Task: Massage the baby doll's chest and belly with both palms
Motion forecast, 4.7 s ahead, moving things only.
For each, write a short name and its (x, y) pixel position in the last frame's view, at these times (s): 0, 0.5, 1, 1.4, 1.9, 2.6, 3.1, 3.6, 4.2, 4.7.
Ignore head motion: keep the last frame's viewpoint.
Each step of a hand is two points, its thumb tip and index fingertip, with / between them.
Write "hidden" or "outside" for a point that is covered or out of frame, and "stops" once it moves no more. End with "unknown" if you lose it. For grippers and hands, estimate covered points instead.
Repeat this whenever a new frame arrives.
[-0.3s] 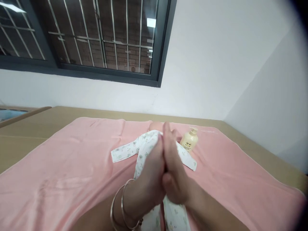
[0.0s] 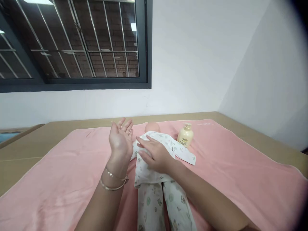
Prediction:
baby doll in white patterned pajamas: (153, 167) (155, 164) (155, 165) (157, 165) stops
left hand: (113, 123)/(127, 117) (143, 134)/(148, 135) (145, 135)/(149, 139) (147, 135)/(149, 141) (149, 138)/(151, 140) (152, 139)/(152, 136) (151, 142)/(151, 142) (153, 142)/(153, 141) (154, 143)/(154, 140) (153, 143)/(152, 135)
right hand: (140, 155)/(134, 140) (154, 140)/(156, 133) (152, 142)/(151, 136) (155, 137)/(154, 132) (156, 139)/(155, 139) (156, 140)/(153, 135) (158, 141)/(158, 141) (158, 142)/(156, 138) (159, 142)/(157, 138) (158, 142)/(156, 134)

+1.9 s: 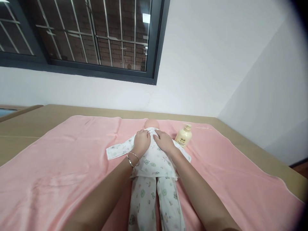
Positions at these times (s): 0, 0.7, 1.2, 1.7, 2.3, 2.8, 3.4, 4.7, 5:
left hand: (148, 133)/(149, 135) (150, 135)/(151, 132) (149, 137)/(149, 138) stops

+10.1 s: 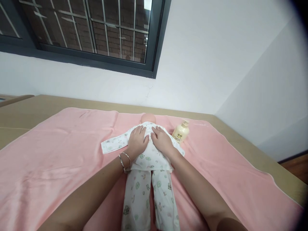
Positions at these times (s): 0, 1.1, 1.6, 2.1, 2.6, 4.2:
left hand: (147, 135)/(147, 128) (147, 135)/(144, 125) (144, 133)/(143, 124) (145, 132)/(144, 126) (167, 143)/(166, 133) (155, 121)/(169, 118)
right hand: (153, 133)/(151, 128) (153, 132)/(153, 123) (151, 132)/(150, 124) (149, 137)/(148, 128) (196, 126)/(192, 115) (155, 145)/(156, 121)

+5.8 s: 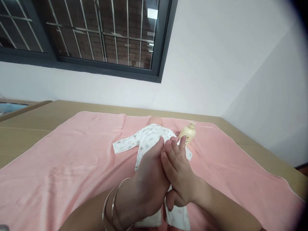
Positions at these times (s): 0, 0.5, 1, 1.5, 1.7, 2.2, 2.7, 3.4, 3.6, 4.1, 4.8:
baby doll in white patterned pajamas: (151, 149) (151, 149) (151, 149) (151, 149) (155, 153) stops
left hand: (163, 137)/(184, 138) (157, 132)/(176, 134) (189, 150)/(188, 134) (146, 117)/(155, 115) (152, 122)/(153, 120) (151, 129)/(151, 123) (150, 129)/(149, 122) (156, 132)/(154, 127) (154, 132)/(155, 128) (156, 133)/(157, 129) (156, 133)/(157, 128)
right hand: (162, 215)/(165, 153) (147, 217)/(140, 180) (176, 179)/(175, 137) (165, 136)/(168, 120) (154, 141)/(153, 129) (157, 134)/(159, 127) (158, 133)/(160, 127) (159, 133)/(158, 128) (161, 133)/(159, 129) (160, 134)/(158, 128) (160, 134)/(158, 126)

